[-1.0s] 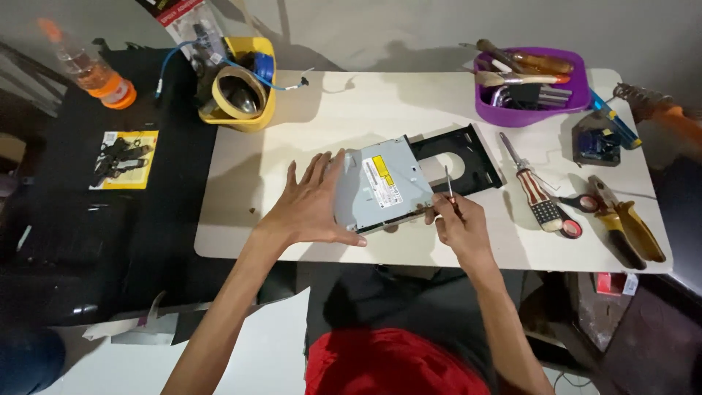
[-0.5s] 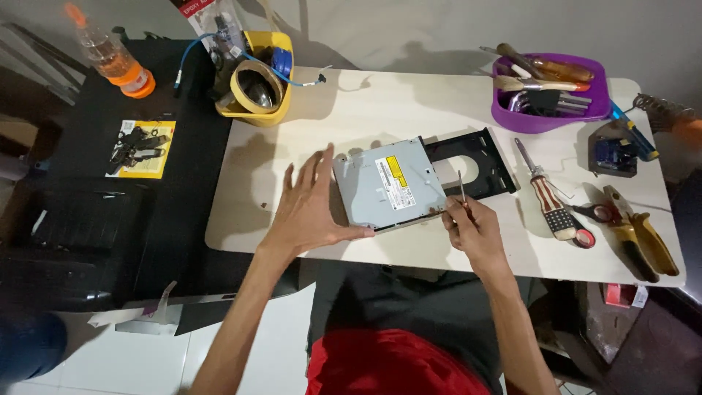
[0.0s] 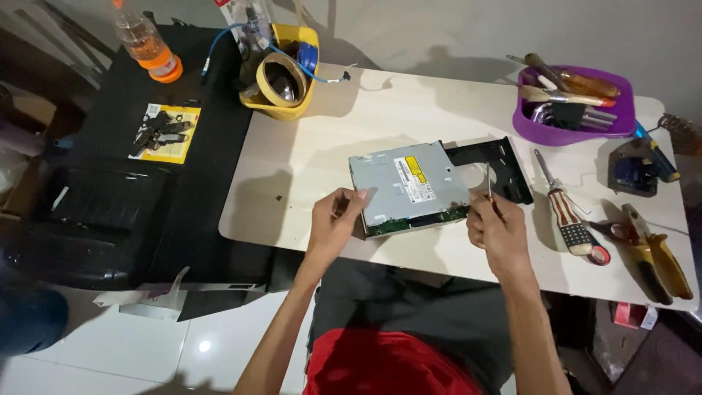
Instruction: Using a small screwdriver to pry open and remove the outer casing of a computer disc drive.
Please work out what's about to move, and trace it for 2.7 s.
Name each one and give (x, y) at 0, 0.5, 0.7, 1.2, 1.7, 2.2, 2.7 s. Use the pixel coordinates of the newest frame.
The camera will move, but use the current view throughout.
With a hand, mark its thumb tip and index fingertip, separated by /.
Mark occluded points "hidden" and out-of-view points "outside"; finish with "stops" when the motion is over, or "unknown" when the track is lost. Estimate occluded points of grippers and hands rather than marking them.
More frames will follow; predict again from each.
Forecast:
grey metal drive cover with yellow label: (408, 182) (407, 183) (409, 181) (321, 180) (276, 193) stops
small orange-handled screwdriver: (490, 193) (483, 198) (484, 203) (507, 207) (513, 216) (510, 223) (507, 222)
left hand: (363, 191)/(362, 213) (370, 193)/(364, 210) (376, 191)/(371, 207) (298, 214)/(300, 228) (271, 231)/(277, 255) (287, 250)/(292, 254) (370, 311)/(332, 273)
right hand: (474, 195)/(479, 214) (467, 203)/(471, 219) (469, 206)/(465, 219) (493, 208)/(472, 207) (496, 215)/(477, 221) (491, 218)/(475, 225) (490, 217)/(474, 224)

